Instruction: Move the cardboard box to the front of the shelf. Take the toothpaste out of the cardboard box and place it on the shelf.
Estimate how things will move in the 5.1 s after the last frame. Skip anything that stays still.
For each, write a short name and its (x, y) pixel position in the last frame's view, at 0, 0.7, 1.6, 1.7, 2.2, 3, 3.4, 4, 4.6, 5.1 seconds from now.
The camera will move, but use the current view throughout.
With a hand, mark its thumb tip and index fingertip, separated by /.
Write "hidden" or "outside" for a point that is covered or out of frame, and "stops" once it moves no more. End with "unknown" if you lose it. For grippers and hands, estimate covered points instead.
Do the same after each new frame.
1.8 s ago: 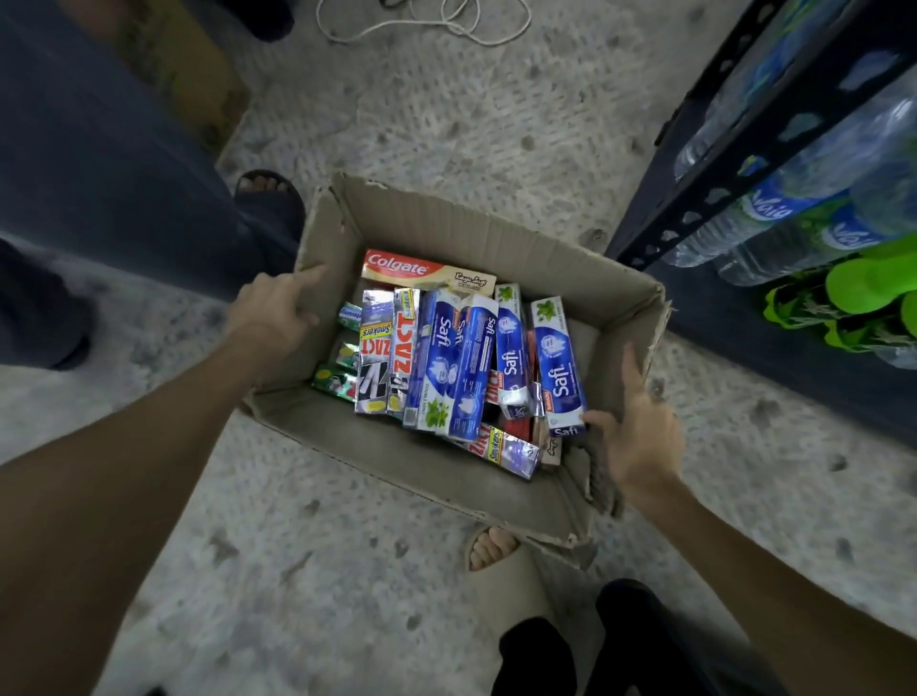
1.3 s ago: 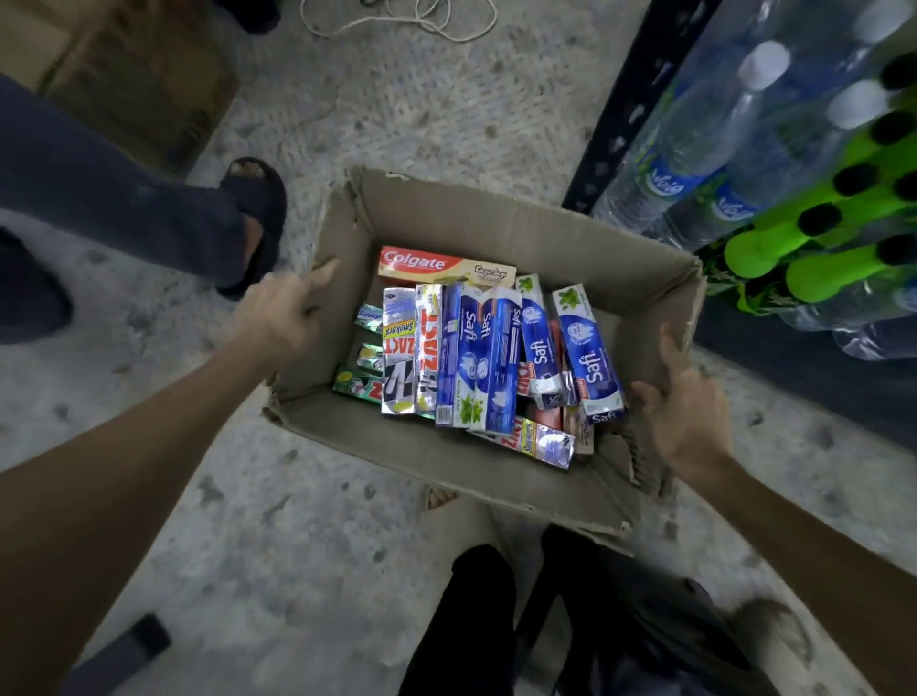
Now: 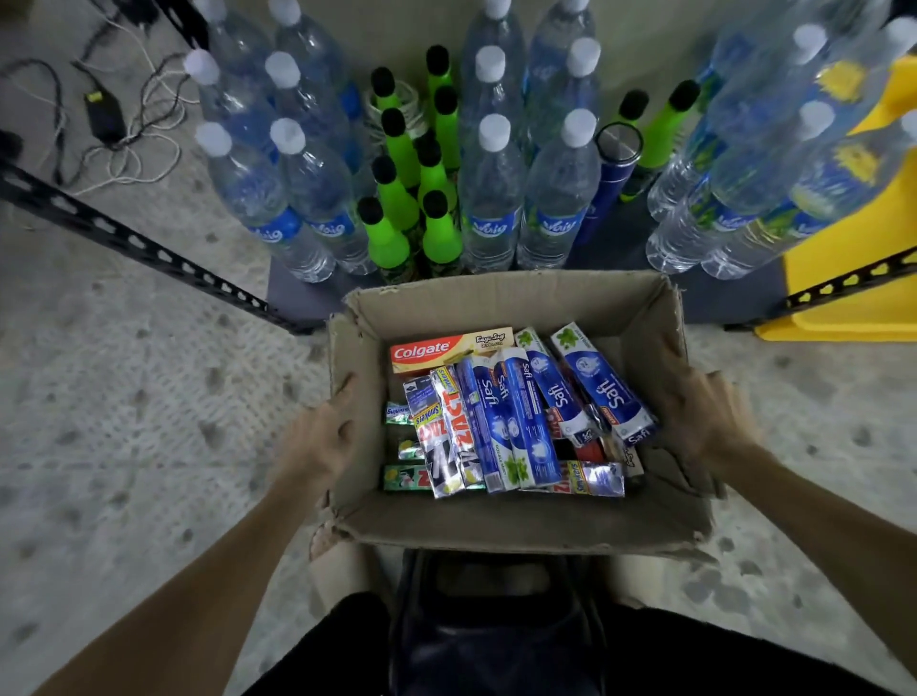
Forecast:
silver Zact Smokers toothpaste box: (431, 435) (435, 425) (438, 454) (438, 454) (435, 425) (437, 412) (433, 378) hidden hidden hidden
blue Safi toothpaste box: (529, 416) (527, 415) (529, 436) (529, 436) (521, 411) (527, 398) (562, 346) hidden hidden hidden
blue Safi toothpaste box: (603, 382) (596, 390) (597, 430) (597, 430) (597, 430) (597, 430) (597, 430) hidden hidden hidden
green Zact toothpaste box: (398, 413) (407, 403) (407, 425) (407, 427) (408, 440) (408, 440) (408, 440) hidden hidden hidden
left hand: (345, 426)/(352, 369) (368, 404)/(377, 346) (408, 428)/(377, 379) (429, 422)/(411, 379) (458, 431)/(418, 389) (443, 396)/(419, 361) (430, 350)/(432, 305) unknown
right hand: (666, 401)/(667, 373) (643, 397)/(642, 361) (595, 419)/(633, 374) (572, 419)/(603, 386) (509, 442)/(545, 402) (527, 421)/(550, 379) (571, 385)/(590, 323) unknown

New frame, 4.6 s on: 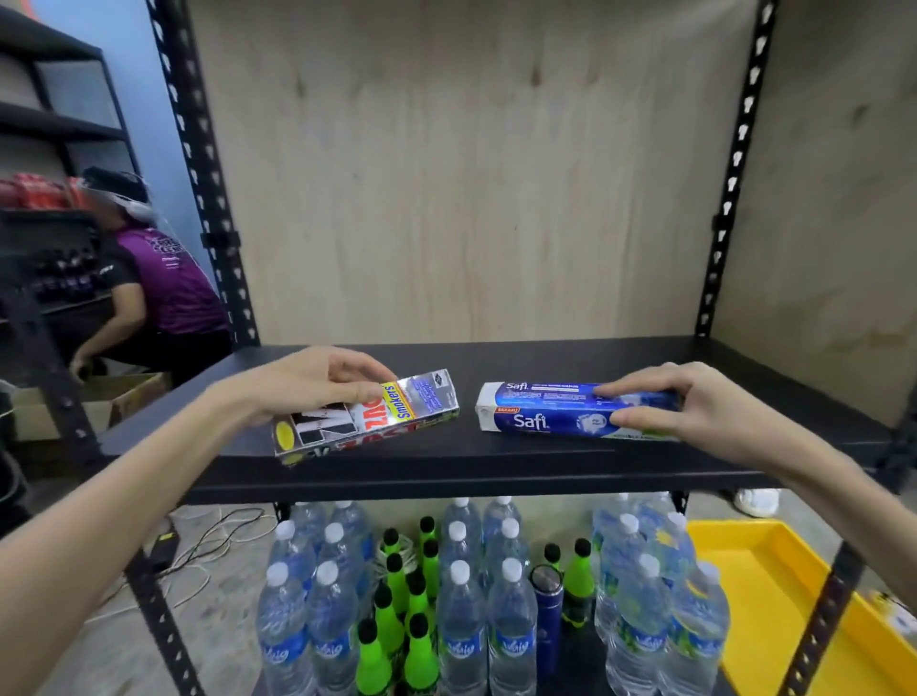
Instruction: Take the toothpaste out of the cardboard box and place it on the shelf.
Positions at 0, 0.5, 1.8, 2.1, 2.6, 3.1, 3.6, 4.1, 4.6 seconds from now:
silver Zact Smokers toothpaste box: (367, 418) (393, 407) (498, 351) (516, 341) (514, 336) stops
blue Safi toothpaste box: (576, 410) (568, 401) (606, 354) (615, 344) (612, 335) (613, 333) (620, 334) stops
left hand: (389, 394)/(398, 386) (409, 375)/(416, 376) (503, 362)/(496, 339) (524, 351)/(513, 331) (519, 342)/(504, 323) (521, 340)/(493, 309) (529, 366)/(517, 326) (472, 425)/(479, 399) (445, 660)/(432, 611)
right hand: (621, 420)/(601, 389) (607, 415)/(589, 381) (634, 354)/(636, 321) (640, 346)/(653, 314) (633, 338)/(655, 307) (633, 340)/(651, 303) (618, 368)/(632, 331) (585, 439)/(594, 398) (507, 654)/(510, 614)

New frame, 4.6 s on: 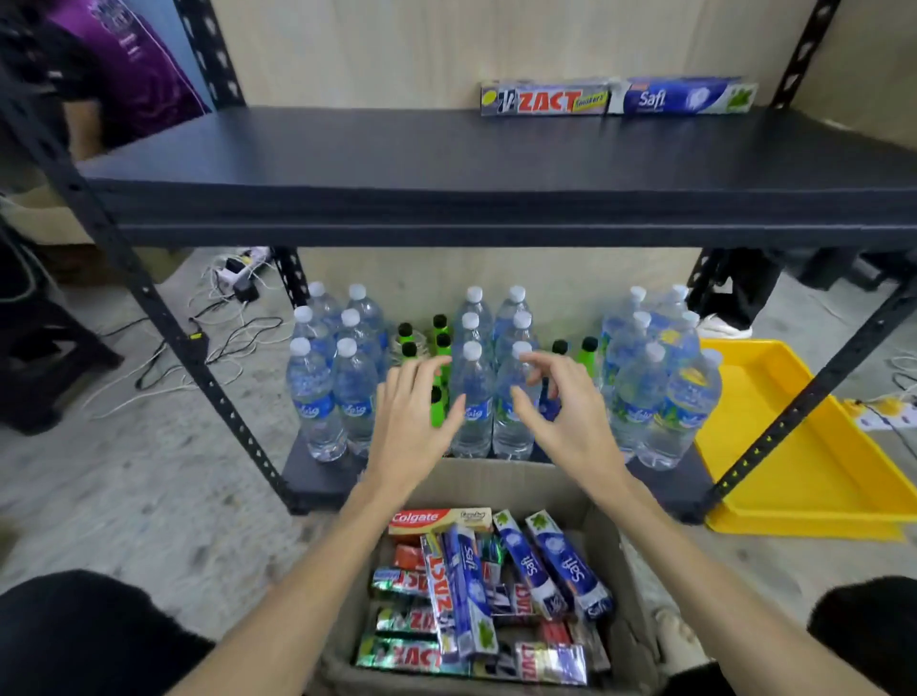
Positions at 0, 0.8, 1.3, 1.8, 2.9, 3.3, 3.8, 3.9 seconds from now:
silver Zact Smokers toothpaste box: (438, 593) (437, 579) (440, 583) (421, 576) (421, 537) (418, 457) (422, 240) (429, 179)
blue Safi toothpaste box: (529, 563) (517, 552) (527, 547) (523, 552) (520, 529) (548, 450) (657, 251) (694, 179)
left hand: (460, 396)/(448, 360) (449, 566)/(416, 554) (450, 573)/(423, 573) (428, 575)/(417, 562) (423, 562)/(412, 528) (418, 482)/(413, 442) (405, 283)/(420, 227) (405, 224)/(423, 163)
right hand: (518, 391)/(524, 360) (517, 597)/(538, 542) (537, 580)/(550, 542) (527, 592)/(545, 545) (527, 563)/(548, 520) (566, 491)/(578, 432) (688, 317)/(720, 212) (717, 256)/(762, 138)

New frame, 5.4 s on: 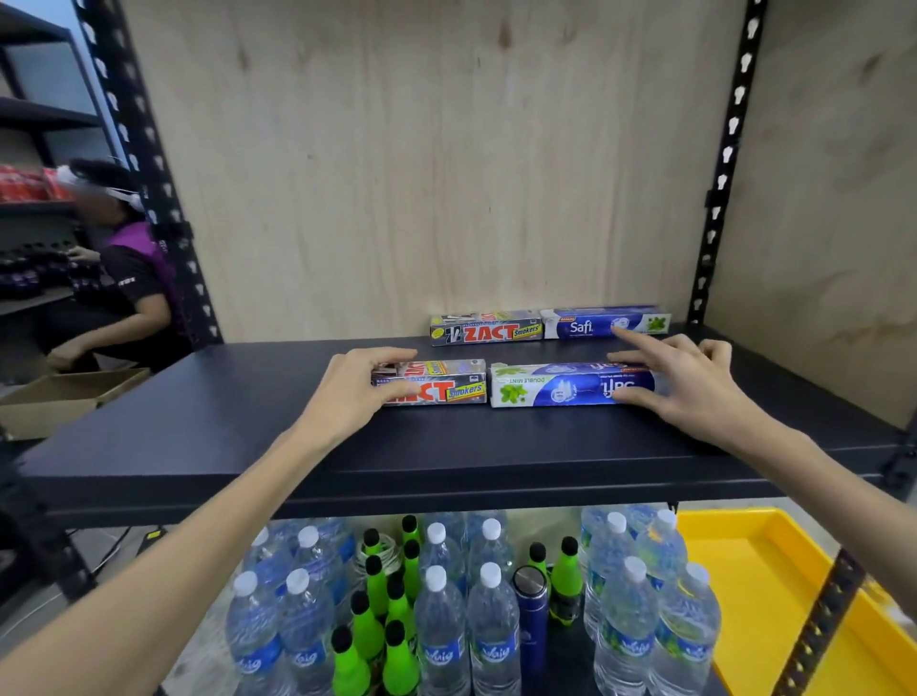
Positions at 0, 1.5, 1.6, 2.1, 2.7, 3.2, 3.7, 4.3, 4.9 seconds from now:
silver Zact Smokers toothpaste box: (428, 383) (495, 340) (489, 334) stops
blue Safi toothpaste box: (573, 385) (605, 334) (612, 331) stops
blue Safi toothpaste box: outside outside outside outside outside outside outside outside (425, 435)
blue Safi toothpaste box: outside outside outside outside outside outside outside (596, 688) (664, 434)
left hand: (417, 385)/(416, 351) (507, 349)/(475, 310) (507, 357)/(476, 314) (477, 599)/(438, 542) outside outside outside outside/(379, 625) (406, 437)/(419, 392)
right hand: (614, 387)/(617, 322) (618, 351)/(641, 303) (609, 360)/(630, 307) (533, 585)/(562, 530) outside outside outside outside/(592, 629) (684, 446)/(652, 376)

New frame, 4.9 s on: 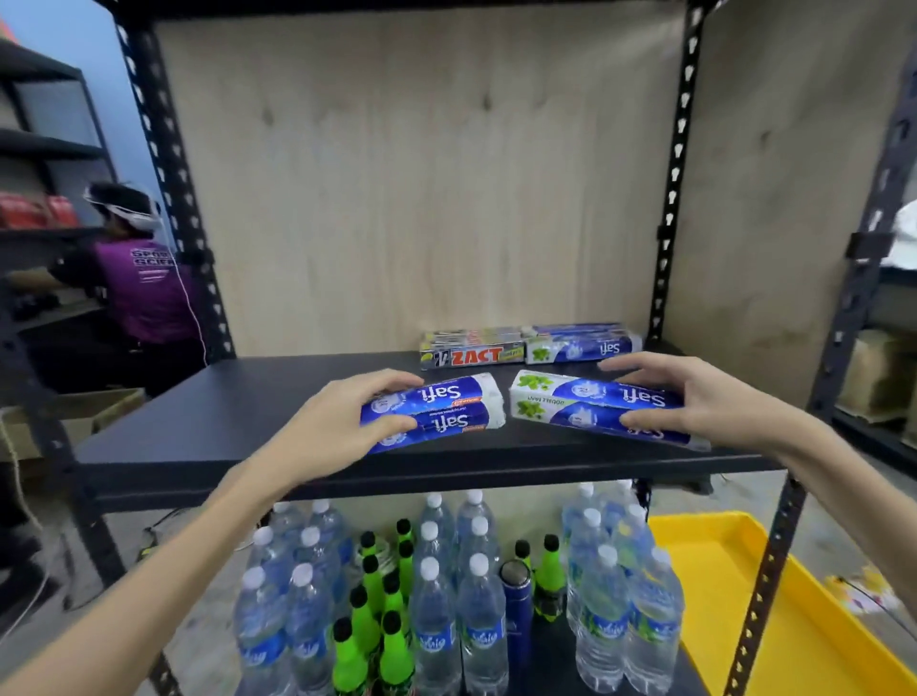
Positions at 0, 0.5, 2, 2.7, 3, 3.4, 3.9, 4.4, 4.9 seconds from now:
blue Safi toothpaste box: (427, 412) (472, 371) (480, 356) (470, 360) stops
blue Safi toothpaste box: (609, 410) (593, 363) (584, 353) stops
left hand: (411, 418)/(420, 383) (462, 368)/(470, 348) (485, 364)/(470, 328) (460, 531)/(440, 492) outside outside outside outside outside
right hand: (625, 420)/(602, 369) (612, 374)/(592, 340) (596, 363)/(595, 321) (483, 558)/(496, 506) outside/(490, 681) outside outside outside outside

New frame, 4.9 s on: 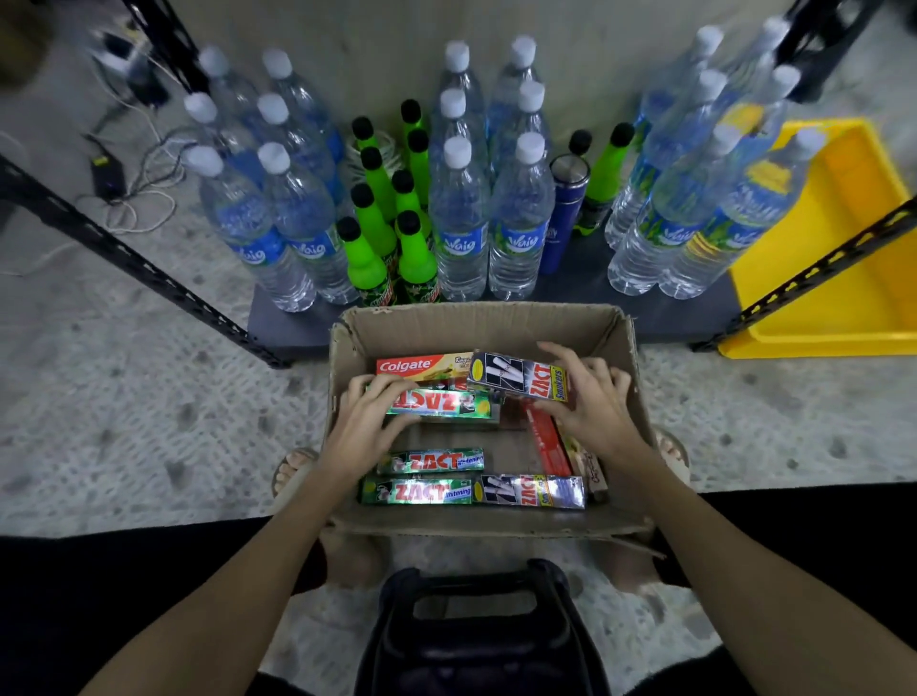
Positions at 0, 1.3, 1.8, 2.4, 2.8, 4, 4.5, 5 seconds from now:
green Zact toothpaste box: (437, 403) outside outside outside outside hidden hidden hidden
black and silver Zact Smokers toothpaste box: (524, 377) hidden outside outside hidden hidden hidden hidden
red and cream Colgate toothpaste box: (448, 406) (448, 406) (448, 406) (448, 406) (448, 406) (448, 406) (456, 408) (455, 431)
red and cream Colgate toothpaste box: (549, 439) (549, 439) (549, 439) (549, 439) (549, 439) (549, 439) (537, 409) (534, 412)
left hand: (417, 415)/(412, 385) outside outside outside outside (453, 414)/(437, 379) (443, 427)/(439, 393) (449, 441)/(440, 414)

